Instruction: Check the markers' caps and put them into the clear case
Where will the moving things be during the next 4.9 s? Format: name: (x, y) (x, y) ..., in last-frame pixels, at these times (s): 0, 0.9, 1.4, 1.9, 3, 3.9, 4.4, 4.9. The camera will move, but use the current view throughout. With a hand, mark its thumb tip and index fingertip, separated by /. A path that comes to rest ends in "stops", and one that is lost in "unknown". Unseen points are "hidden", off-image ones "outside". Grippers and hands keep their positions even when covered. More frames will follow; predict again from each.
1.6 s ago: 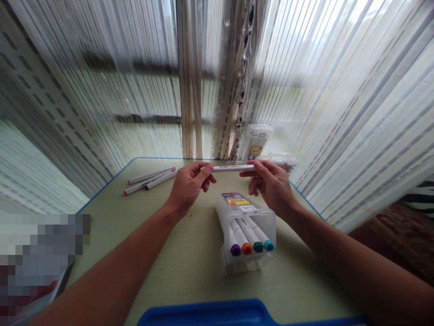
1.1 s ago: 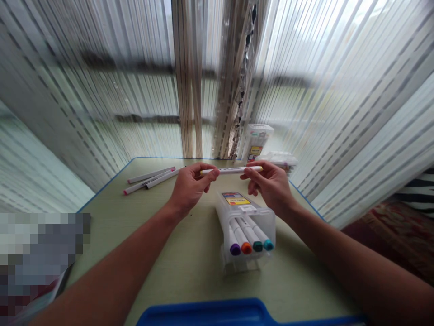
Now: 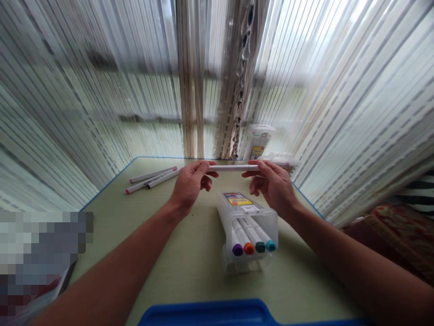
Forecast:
left hand: (210, 163)/(217, 166) (221, 169)/(217, 168) (223, 171)/(218, 170) (221, 170)/(219, 169) (210, 162)/(216, 163) (222, 169)/(217, 168) (223, 169)/(218, 170) (219, 165)/(217, 166)
right hand: (257, 162)/(249, 164) (250, 167)/(249, 167) (250, 167)/(249, 168) (250, 167)/(249, 168) (258, 162)/(250, 164) (251, 167)/(249, 167) (249, 169)/(248, 168) (253, 165)/(248, 166)

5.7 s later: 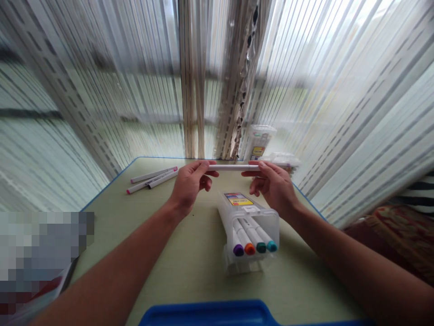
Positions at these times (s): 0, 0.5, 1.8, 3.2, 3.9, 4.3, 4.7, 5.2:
left hand: (212, 162)/(217, 165) (216, 163)/(217, 164) (224, 170)/(219, 168) (208, 163)/(215, 163) (219, 166)/(217, 165) (224, 169)/(219, 168) (224, 169)/(219, 170) (218, 164)/(217, 167)
right hand: (257, 163)/(250, 164) (258, 161)/(250, 166) (250, 170)/(250, 170) (258, 163)/(251, 164) (253, 166)/(251, 166) (250, 170)/(248, 167) (251, 169)/(249, 169) (254, 164)/(249, 167)

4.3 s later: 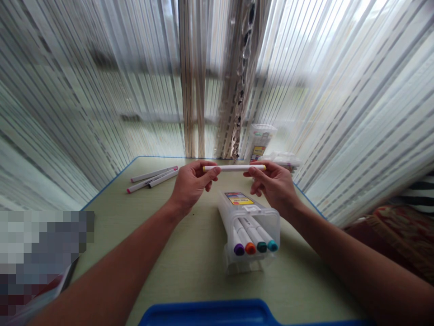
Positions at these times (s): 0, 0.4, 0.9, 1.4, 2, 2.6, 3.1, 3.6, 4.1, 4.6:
left hand: (224, 169)/(219, 167) (225, 168)/(220, 169) (218, 163)/(218, 166) (212, 162)/(217, 166) (218, 163)/(216, 165) (223, 167)/(217, 169) (226, 171)/(217, 171) (221, 166)/(217, 167) (213, 162)/(217, 165) (210, 162)/(217, 165)
right hand: (251, 169)/(249, 166) (251, 168)/(250, 168) (255, 163)/(250, 167) (259, 162)/(250, 165) (256, 163)/(251, 166) (251, 168)/(250, 167) (250, 170)/(250, 169) (251, 167)/(250, 167) (255, 165)/(252, 166) (258, 163)/(251, 165)

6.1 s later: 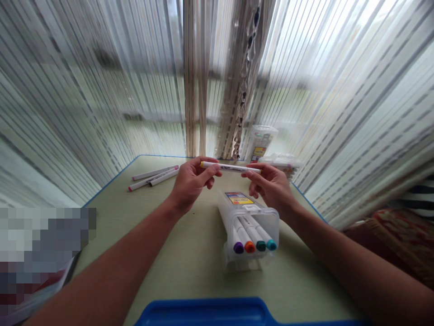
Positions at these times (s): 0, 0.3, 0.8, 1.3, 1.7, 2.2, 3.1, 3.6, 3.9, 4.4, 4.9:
white marker with yellow ends: (231, 168) (231, 167) (229, 168) (235, 169) (239, 175) (241, 176) (241, 177) (237, 169) (237, 174) (235, 176) (238, 173)
left hand: (223, 167)/(219, 164) (221, 165)/(218, 163) (220, 163)/(217, 166) (234, 176)/(229, 164) (241, 187)/(239, 171) (243, 189)/(240, 172) (243, 191)/(242, 174) (228, 172)/(227, 165) (224, 182)/(221, 178) stops
right hand: (247, 174)/(246, 168) (246, 174)/(246, 169) (247, 173)/(245, 173) (249, 174)/(246, 171) (252, 175)/(249, 173) (253, 175)/(249, 172) (252, 176)/(249, 173) (256, 171)/(257, 170) (250, 174)/(254, 170) (246, 180)/(249, 174) (252, 171)/(254, 169)

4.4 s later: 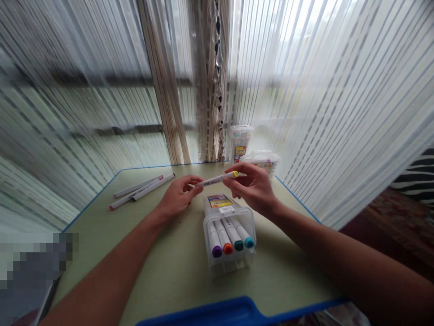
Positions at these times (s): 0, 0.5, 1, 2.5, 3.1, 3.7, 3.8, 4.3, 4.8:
left hand: (207, 187)/(204, 184) (207, 186)/(204, 183) (209, 180)/(206, 177) (204, 185)/(204, 183) (208, 181)/(204, 178) (207, 184)/(204, 183) (207, 187)/(205, 188) (207, 185)/(204, 186) (196, 171)/(200, 175)
right hand: (222, 183)/(227, 176) (228, 174)/(232, 171) (233, 174)/(233, 173) (225, 180)/(226, 174) (228, 176)/(229, 174) (227, 177)/(230, 175) (225, 180)/(228, 176) (226, 177)/(228, 174) (231, 169)/(229, 172)

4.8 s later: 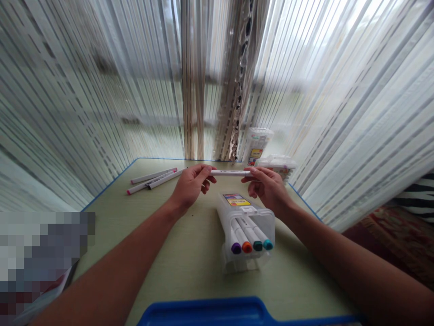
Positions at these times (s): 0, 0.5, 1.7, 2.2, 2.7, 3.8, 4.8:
white marker with yellow ends: (231, 173) (229, 171) hidden (313, 275) (288, 275) (247, 243) (242, 231)
left hand: (216, 167)/(217, 172) (213, 162)/(214, 174) (211, 169)/(215, 174) (224, 175)/(225, 176) (225, 178)/(226, 180) (222, 178)/(227, 181) (222, 179)/(227, 182)

